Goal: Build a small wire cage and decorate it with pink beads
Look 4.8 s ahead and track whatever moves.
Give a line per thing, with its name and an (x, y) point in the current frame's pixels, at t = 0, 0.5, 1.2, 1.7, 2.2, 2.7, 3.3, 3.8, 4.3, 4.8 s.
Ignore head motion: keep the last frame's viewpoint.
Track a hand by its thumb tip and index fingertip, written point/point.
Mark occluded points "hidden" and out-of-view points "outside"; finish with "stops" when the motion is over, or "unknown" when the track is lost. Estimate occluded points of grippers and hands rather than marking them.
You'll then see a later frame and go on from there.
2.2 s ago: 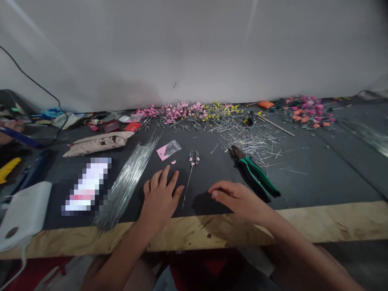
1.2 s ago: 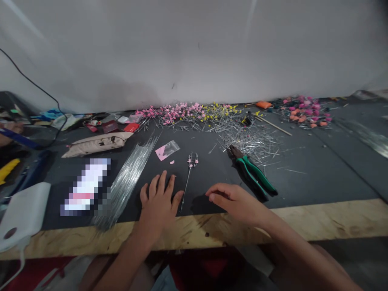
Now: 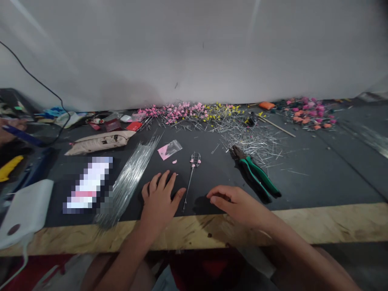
small pink clay bead: (176, 174) (172, 176) (171, 176) (170, 176) (169, 176) (166, 177) (200, 180) (206, 186) (203, 194) (202, 193)
left hand: (182, 188)/(176, 175) (183, 189)/(177, 175) (182, 189)/(176, 175) (181, 189)/(174, 175) (177, 188)/(168, 179) (169, 183)/(166, 178) (202, 184)/(202, 181) (205, 192)/(206, 190) (201, 196)/(206, 189) (199, 196)/(206, 192)
right hand: (213, 198)/(208, 201) (213, 198)/(208, 201) (213, 199)/(208, 201) (213, 199)/(207, 202) (212, 199)/(206, 202) (212, 200)/(206, 202) (209, 189)/(206, 176) (207, 188)/(202, 186) (203, 195)/(199, 197) (203, 192)/(198, 198)

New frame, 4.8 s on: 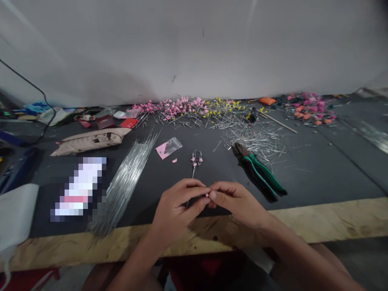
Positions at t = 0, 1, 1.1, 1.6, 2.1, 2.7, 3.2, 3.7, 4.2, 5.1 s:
wire cage on a stem with pink beads: (196, 164) (196, 163) (196, 163) (197, 163) (194, 170) (193, 171) stops
small pink clay bead: (207, 195) (193, 164) (193, 164) (194, 164) (190, 171) (188, 172) stops
left hand: (204, 198)/(212, 194) (191, 165)/(192, 166) (192, 165)/(193, 165) (195, 166)/(197, 166) (191, 173)/(193, 172) (189, 175)/(191, 177) (189, 176)/(189, 178) (189, 177)/(189, 178) (190, 176)/(191, 178) (188, 180)/(189, 178)
right hand: (209, 195)/(203, 201) (179, 222)/(170, 213) (183, 210)/(177, 209) (210, 164)/(205, 148) (211, 171)/(204, 162) (208, 171)/(196, 158) (205, 171)/(197, 161) stops

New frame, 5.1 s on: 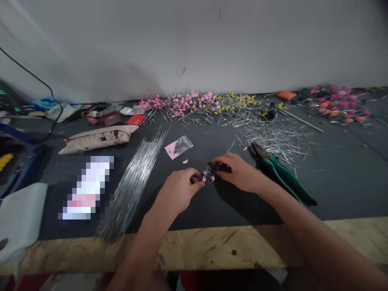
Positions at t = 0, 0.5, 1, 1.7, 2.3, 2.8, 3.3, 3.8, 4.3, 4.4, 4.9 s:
wire cage on a stem with pink beads: (207, 176) (205, 177) (206, 177) (203, 173) (206, 161) stops
small pink clay bead: (204, 179) (203, 178) (204, 179) (202, 174) (206, 162) stops
pink clay piece: (186, 162) (186, 162) (186, 162) (186, 162) (186, 162) (185, 161) (224, 195) (223, 197) (223, 197) (223, 196) (212, 192)
left hand: (202, 183)/(202, 180) (191, 208)/(192, 204) (172, 226)/(196, 220) (193, 210)/(201, 213) (204, 188)/(210, 179) (187, 163)/(189, 162) (224, 198)/(225, 195) (224, 201)/(225, 198) (218, 199)/(225, 198) (218, 199)/(225, 198) (207, 194)/(212, 195)
right hand: (220, 173)/(212, 164) (224, 163)/(220, 152) (250, 170)/(242, 158) (254, 177)/(244, 166) (254, 182)/(243, 173) (253, 183)/(242, 175) (229, 194)/(222, 192) (226, 194)/(224, 202) (226, 194)/(223, 201) (225, 194)/(223, 202) (227, 193)/(230, 200)

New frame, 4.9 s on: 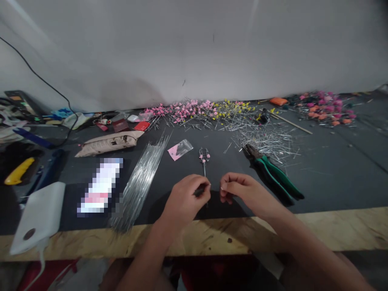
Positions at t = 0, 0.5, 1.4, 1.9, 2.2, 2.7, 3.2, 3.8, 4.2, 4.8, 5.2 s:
small pink clay bead: (222, 188) (221, 178) (223, 181) (218, 176) (221, 172) (224, 167) (226, 166) (226, 165) (225, 164) (219, 159) (219, 159)
left hand: (205, 189)/(209, 189) (201, 181)/(205, 180) (195, 178)/(199, 178) (191, 174)/(195, 176) (188, 170)/(192, 172) (189, 170)/(188, 173) (184, 169)/(187, 166) (188, 174)/(190, 168) (198, 194)/(190, 177) (196, 194)/(190, 176) (200, 183)/(192, 167)
right hand: (222, 186)/(224, 192) (222, 180)/(217, 176) (221, 180)/(222, 184) (221, 176)/(218, 176) (222, 174)/(222, 173) (224, 168)/(223, 167) (226, 168)/(224, 165) (226, 167)/(224, 162) (228, 168)/(223, 160) (231, 164)/(225, 154) (232, 169)/(226, 156)

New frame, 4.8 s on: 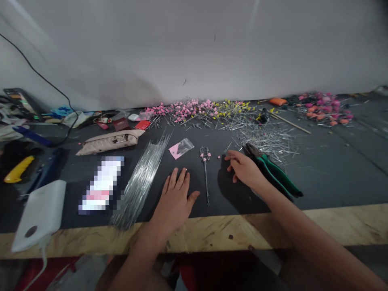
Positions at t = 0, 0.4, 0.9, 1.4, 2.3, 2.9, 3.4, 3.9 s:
left hand: (197, 192)/(190, 174) (201, 181)/(193, 165) (205, 195)/(199, 175) (206, 194)/(201, 175) (202, 184)/(193, 167) (202, 187)/(195, 170) (204, 194)/(195, 174) (197, 191)/(186, 175)
right hand: (231, 162)/(226, 152) (232, 167)/(227, 155) (232, 177)/(225, 167) (227, 178)/(221, 168) (226, 177)/(220, 171) stops

